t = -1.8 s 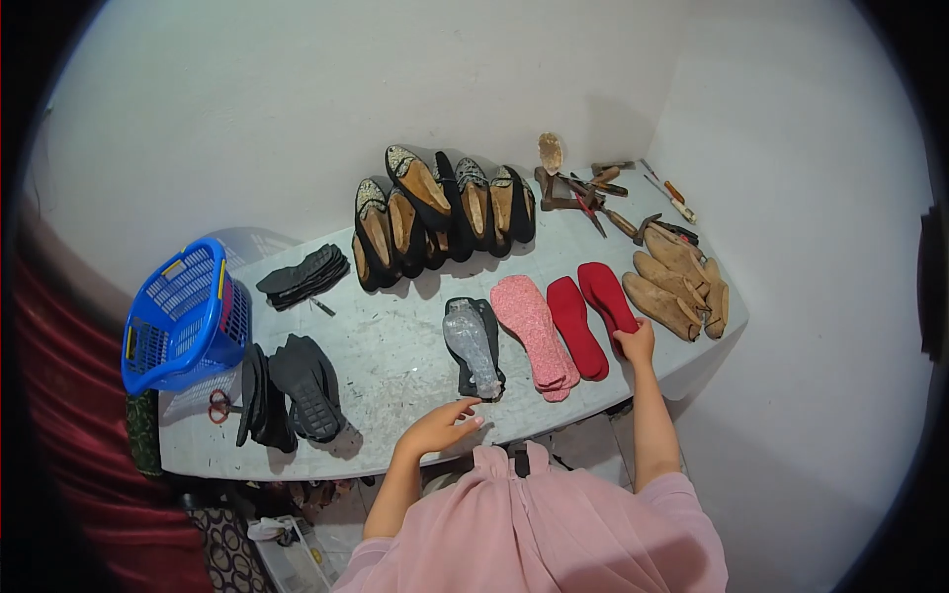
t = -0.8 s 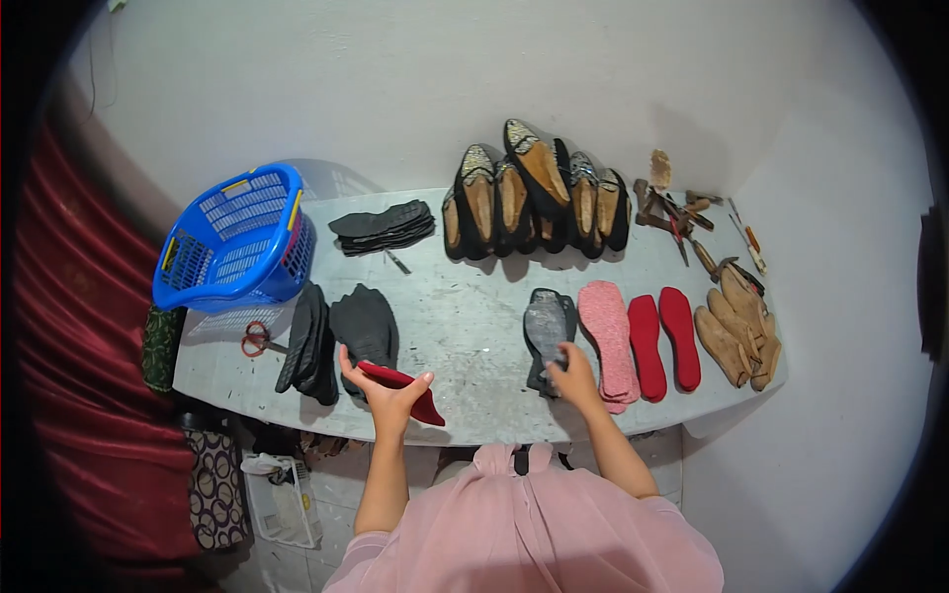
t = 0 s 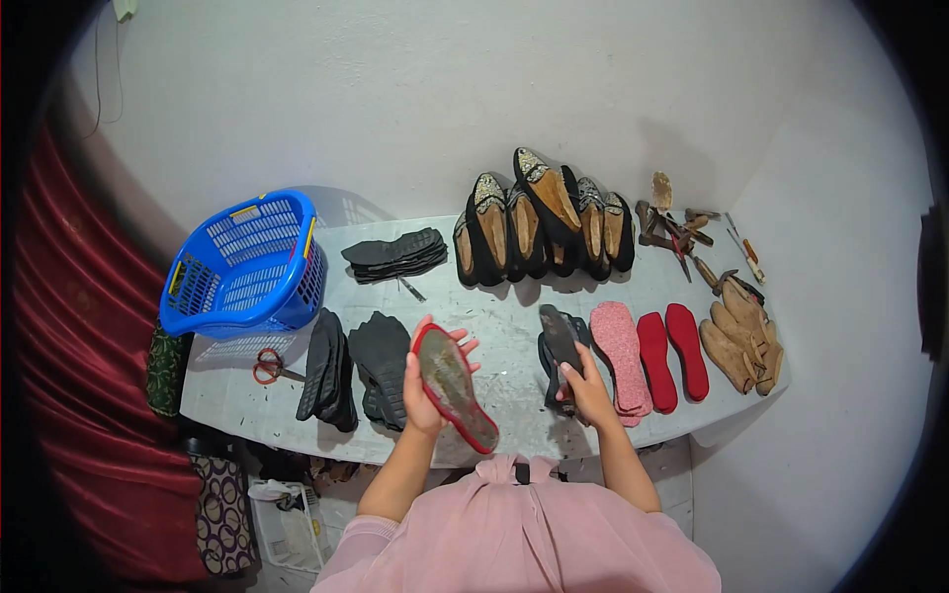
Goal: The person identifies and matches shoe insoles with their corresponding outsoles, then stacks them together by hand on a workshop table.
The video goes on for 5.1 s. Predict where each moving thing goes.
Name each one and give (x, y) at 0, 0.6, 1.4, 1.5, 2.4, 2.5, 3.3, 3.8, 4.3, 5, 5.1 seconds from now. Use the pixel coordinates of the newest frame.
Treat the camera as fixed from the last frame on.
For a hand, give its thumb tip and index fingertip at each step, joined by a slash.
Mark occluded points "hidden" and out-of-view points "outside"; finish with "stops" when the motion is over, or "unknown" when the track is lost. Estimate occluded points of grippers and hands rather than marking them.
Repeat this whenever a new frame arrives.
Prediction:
red insole: (454, 388) (559, 385) (602, 382) (603, 374) (546, 385) (538, 375) (344, 411) (250, 374) (248, 350) (271, 336) (269, 344)
black outsole: (564, 345) (589, 407) (623, 414) (623, 408) (546, 369) hidden hidden hidden hidden (270, 318) (269, 322)
left hand: (404, 352)/(427, 316) (529, 399)/(572, 341) (624, 411)/(624, 348) (623, 405)/(627, 343) (511, 323)/(500, 313) (490, 329)/(492, 314) (300, 383)/(301, 372) (239, 363)/(248, 344) (251, 354)/(259, 336) (272, 367)/(273, 354) (271, 372)/(271, 360)
right hand: (562, 368)/(567, 344) (564, 455)/(592, 410) (595, 452)/(626, 415) (597, 451)/(630, 412) (567, 431)/(582, 404) (560, 425)/(566, 406) (391, 447)/(393, 431) (274, 413)/(277, 401) (241, 309)/(244, 299) (268, 307)/(274, 305) (267, 318)/(272, 310)

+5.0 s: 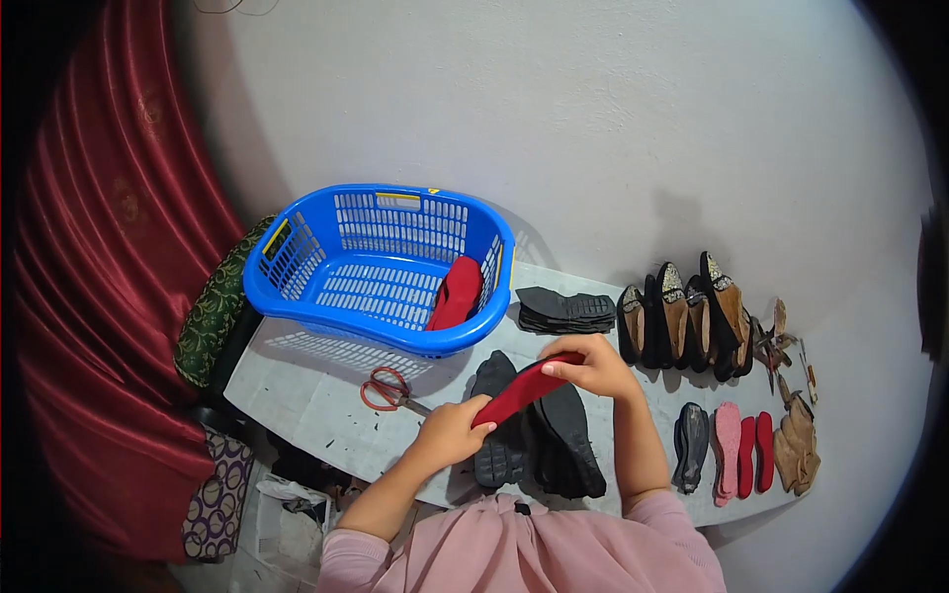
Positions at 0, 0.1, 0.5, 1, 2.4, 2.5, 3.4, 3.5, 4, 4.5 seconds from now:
red insole: (517, 394) (517, 405) (509, 424) (496, 445) (509, 441) (508, 444) (478, 438) (481, 436) (462, 436) (478, 346)
black outsole: (522, 372) (525, 379) (512, 400) (496, 430) (510, 425) (508, 425) (480, 420) (483, 419) (465, 423) hidden
left hand: (493, 428)/(489, 410) (494, 435)/(491, 419) (486, 442)/(486, 429) (459, 450)/(474, 429) (494, 438)/(490, 393) (505, 438)/(507, 408) (456, 395)/(442, 412) (445, 394)/(436, 410) (365, 386)/(380, 396) (481, 401)/(480, 374)
right hand: (545, 365)/(546, 362) (546, 380)/(547, 369) (535, 420)/(542, 409) (533, 433)/(532, 414) (518, 436)/(515, 422) (513, 437)/(512, 423) (504, 445)/(510, 429) (503, 443)/(509, 425) (508, 465)/(524, 459) (498, 414)/(500, 399)

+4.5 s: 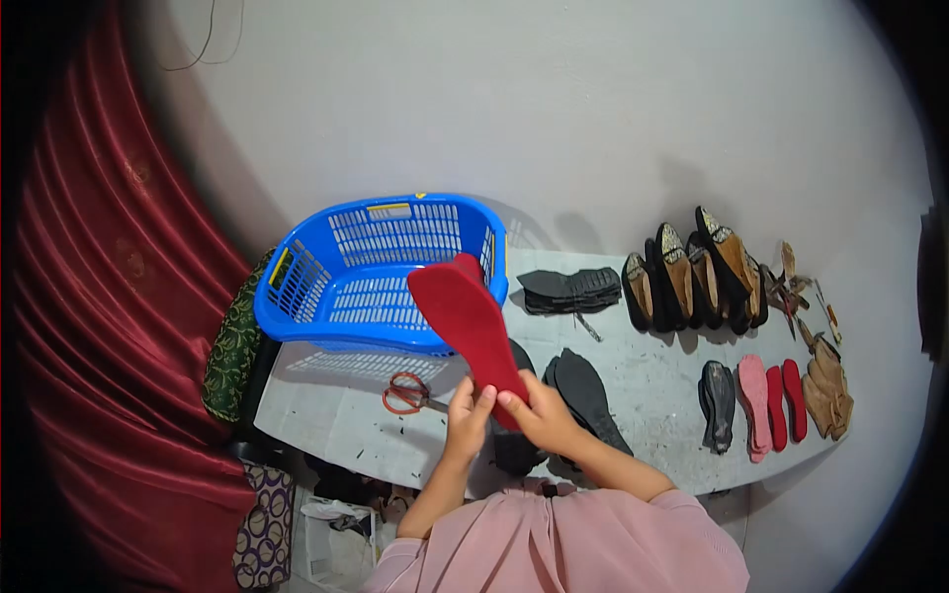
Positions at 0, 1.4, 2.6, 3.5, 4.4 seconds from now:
red insole: (474, 334) (462, 288) hidden hidden hidden
red insole: (795, 399) (795, 399) (810, 391) (786, 390) (645, 446)
left hand: (485, 386)/(482, 361) (455, 295)/(446, 282) (639, 399)/(634, 384) (730, 432)/(720, 409) (640, 419)/(614, 408)
right hand: (502, 396)/(504, 382) (589, 377)/(591, 360) (795, 419)/(805, 411) (777, 416)/(790, 395) (719, 407)/(737, 391)

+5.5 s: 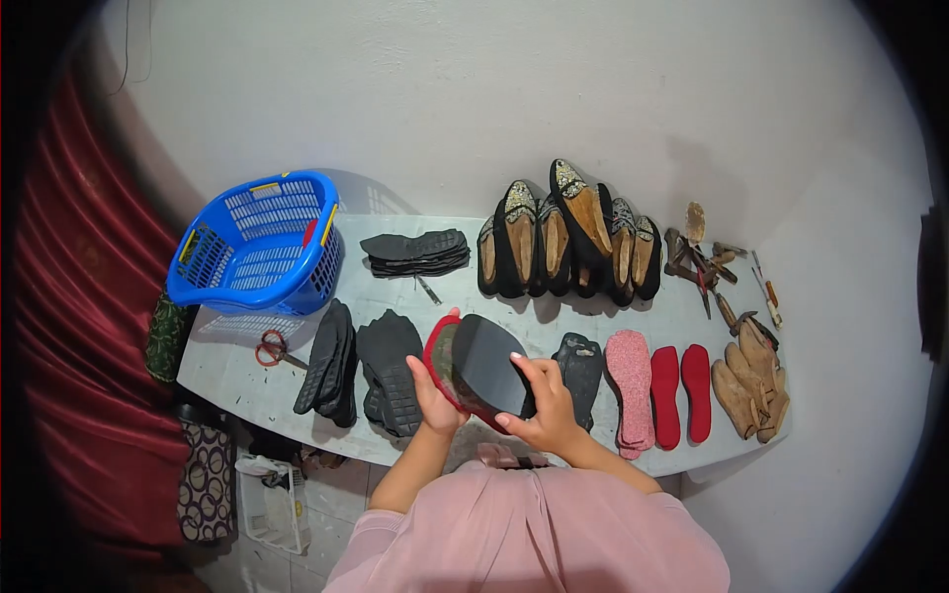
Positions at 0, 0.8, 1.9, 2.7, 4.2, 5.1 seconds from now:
red insole: (442, 366) (456, 348) (448, 352) (466, 408) (487, 416) (501, 451)
black outsole: (492, 366) (489, 378) (488, 383) (460, 362) (484, 379) (502, 443)
left hand: (404, 354)/(452, 313) (422, 368)/(485, 318) (459, 360)/(478, 323) (416, 327)/(424, 304) (461, 394)/(464, 357) (486, 453)/(489, 433)
right hand: (496, 417)/(515, 357) (488, 426)/(514, 370) (485, 426)/(503, 372) (478, 419)/(480, 374) (513, 461)/(489, 440) (527, 462)/(522, 445)

